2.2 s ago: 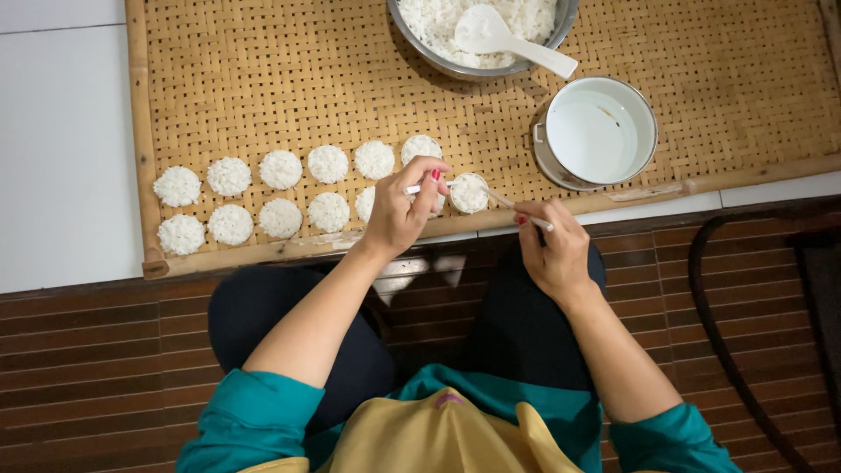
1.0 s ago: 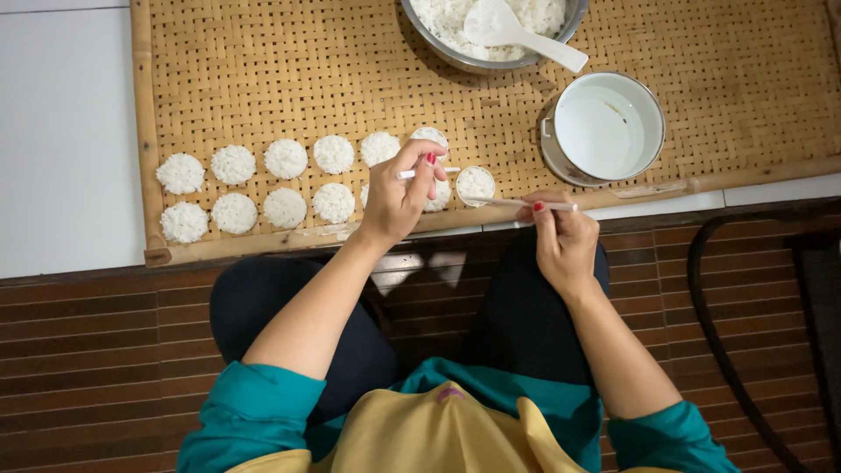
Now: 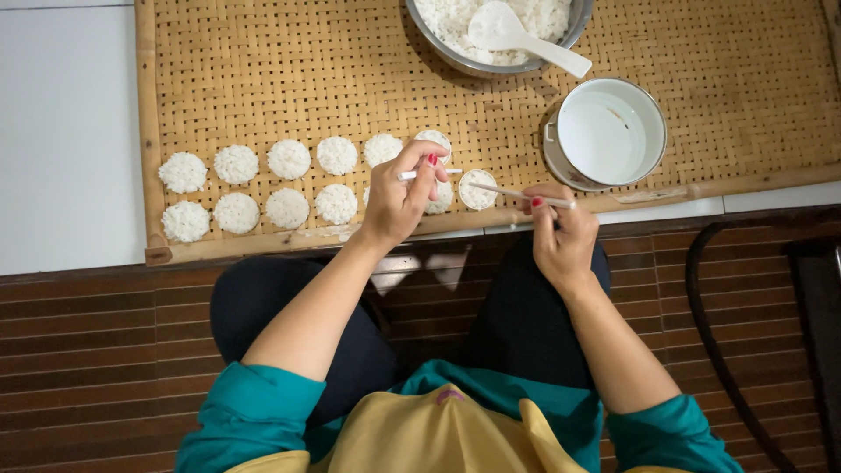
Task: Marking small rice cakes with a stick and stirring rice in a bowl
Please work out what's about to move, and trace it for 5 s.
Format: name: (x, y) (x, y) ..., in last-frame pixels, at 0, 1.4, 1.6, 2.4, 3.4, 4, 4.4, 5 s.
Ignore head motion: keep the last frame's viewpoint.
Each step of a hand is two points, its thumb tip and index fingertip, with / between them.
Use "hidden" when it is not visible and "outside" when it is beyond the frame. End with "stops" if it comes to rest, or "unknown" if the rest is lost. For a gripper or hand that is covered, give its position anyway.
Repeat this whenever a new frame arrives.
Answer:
white chopstick: (431, 173) (432, 173) (432, 173) (430, 170) (402, 153) (370, 144) (321, 133) (290, 116)
white chopstick: (520, 194) (525, 191) (529, 197) (532, 207) (542, 205) (522, 201) (510, 188) (420, 99)
left hand: (434, 156)/(449, 157) (435, 159)/(450, 158) (435, 158)/(450, 157) (433, 155)/(448, 155) (391, 133)/(410, 130) (349, 122)/(371, 119) (285, 117)/(307, 110) (237, 108)/(261, 101)
right hand: (538, 194)/(524, 192) (540, 192)/(527, 190) (546, 195)/(532, 194) (546, 208)/(532, 206) (555, 204)/(541, 201) (533, 195)/(522, 198) (518, 186)/(510, 187) (433, 150)/(416, 121)

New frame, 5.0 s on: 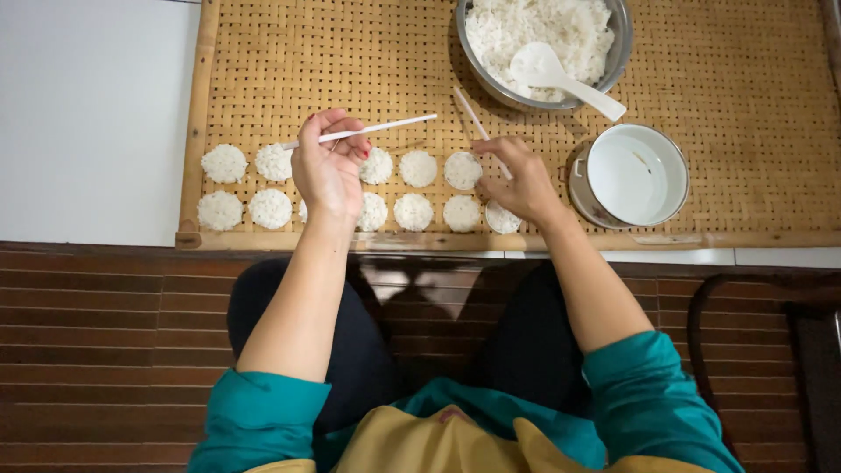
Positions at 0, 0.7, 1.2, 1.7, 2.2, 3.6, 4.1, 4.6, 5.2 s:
white chopstick: (360, 131) (275, 111) (282, 110) (287, 110) (290, 110) (318, 112) (330, 112) (338, 110) (474, 226)
white chopstick: (481, 131) (461, 134) (456, 131) (453, 131) (452, 129) (491, 127) (497, 139) (487, 167) (475, 204)
thin ring mold: (463, 169) (458, 172) (454, 170) (453, 170) (453, 169) (497, 171) (497, 175) (500, 182) (500, 182)
left hand: (312, 118)/(336, 114) (220, 119)/(238, 103) (231, 111)/(248, 101) (237, 112)/(254, 99) (240, 109)/(257, 98) (265, 106)/(286, 100) (277, 105)/(299, 100) (284, 103)/(307, 98) (463, 163)/(472, 186)
right hand: (484, 180)/(475, 152) (478, 191)/(454, 152) (469, 192)/(453, 152) (465, 194)/(453, 154) (466, 193)/(450, 153) (497, 197)/(493, 154) (502, 199)/(490, 159) (588, 200)/(578, 189) (533, 238)/(523, 213)

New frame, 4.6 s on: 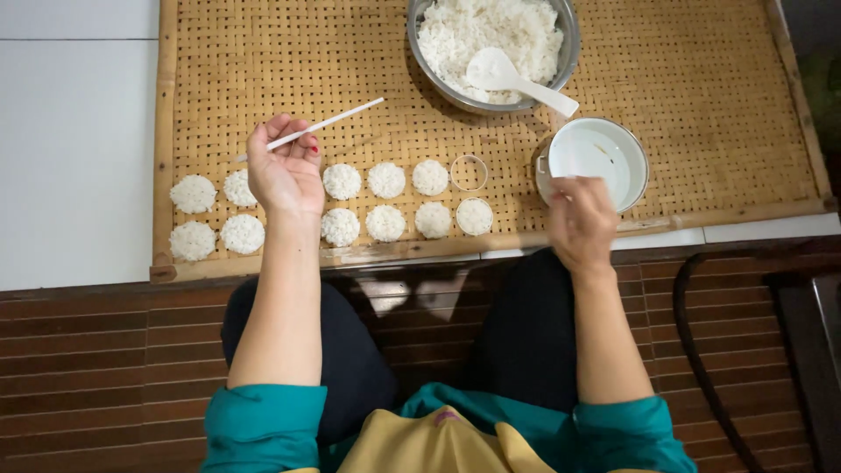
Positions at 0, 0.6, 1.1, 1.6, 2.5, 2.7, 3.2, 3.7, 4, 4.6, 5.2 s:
white chopstick: (310, 129) (451, 229) (394, 182) (386, 175) (383, 175) (386, 177) (391, 178) (395, 188) (421, 200) (454, 166) (462, 175)
white chopstick: (460, 171) (450, 207) (392, 165) (386, 159) (384, 160) (384, 160) (390, 160) (395, 173) (431, 201) (433, 154) (443, 165)
white enamel pot of water: (597, 166) (597, 166) (594, 173) (596, 175) (644, 177) (659, 178) (675, 198) stops
white plastic rice paddle: (513, 80) (513, 80) (513, 80) (513, 80) (513, 80) (513, 80) (513, 80) (517, 89) (519, 98) (499, 89) (500, 78)
left hand: (257, 126)/(279, 120) (435, 169)/(446, 190) (360, 137)/(379, 153) (354, 137)/(372, 151) (354, 138)/(371, 152) (353, 138)/(370, 151) (355, 137)/(376, 150) (361, 144)/(384, 163) (403, 150)/(422, 162) (440, 119)/(443, 133) (454, 126)/(456, 140)
right hand: (559, 194)/(548, 183) (508, 233)/(494, 210) (599, 179)/(599, 177) (631, 175)/(635, 160) (692, 173)/(702, 170) (709, 175)/(720, 168) (601, 117)/(603, 102) (535, 120)/(541, 124) (553, 112)/(558, 108) (532, 99)/(534, 104) (533, 92)/(530, 94)

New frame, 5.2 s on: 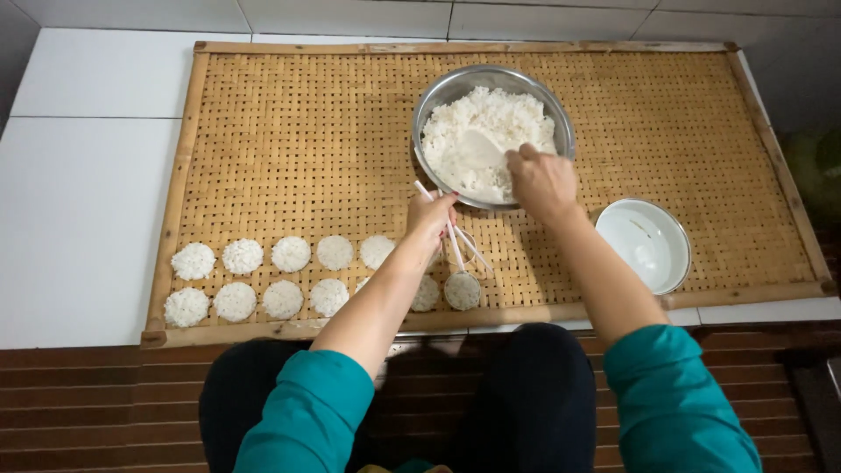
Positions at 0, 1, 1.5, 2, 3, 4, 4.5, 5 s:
white chopstick: (460, 234) (449, 224) (462, 227) (466, 222) (383, 216) (408, 212) (428, 223) (428, 226)
white chopstick: (443, 225) (435, 227) (448, 230) (454, 222) (380, 213) (405, 208) (426, 219) (427, 222)
white plastic rice paddle: (490, 154) (468, 169) (488, 171) (502, 165) (509, 153) (496, 219) (487, 222) (498, 220)
left hand: (452, 192)/(454, 203) (449, 191)/(436, 182) (464, 193)/(447, 184) (468, 191)/(452, 182) (361, 194)/(391, 202) (400, 191)/(414, 204) (430, 206)/(439, 219) (432, 208)/(441, 222)
right hand: (518, 162)/(516, 164) (494, 176)/(494, 178) (515, 180)/(512, 174) (528, 180)/(527, 172) (533, 176)/(533, 166) (523, 243)/(519, 233) (515, 245)/(511, 232) (521, 247)/(520, 234)

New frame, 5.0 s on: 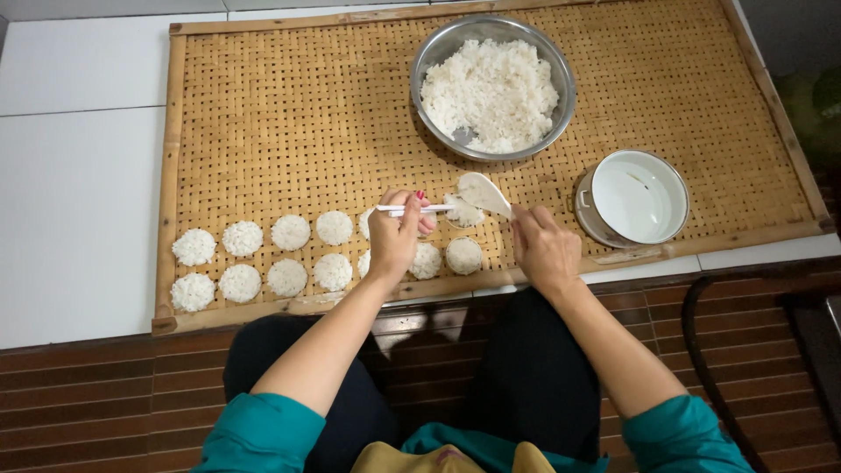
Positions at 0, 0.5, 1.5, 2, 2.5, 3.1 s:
white chopstick: (415, 210) (408, 207) (416, 191) (425, 200) stops
white chopstick: (414, 206) (406, 203) (491, 158) (501, 183) (512, 182) (522, 189)
white plastic rice paddle: (490, 197) (519, 128) (509, 129) stops
left hand: (418, 191)/(429, 205) (410, 188)/(422, 199) (405, 173)/(418, 180) (425, 186)/(430, 194) stops
right hand: (515, 223)/(514, 210) (546, 167)/(544, 149) (530, 170)/(532, 156) (532, 171)/(520, 172) (552, 169)/(534, 170) (561, 179)/(550, 180)

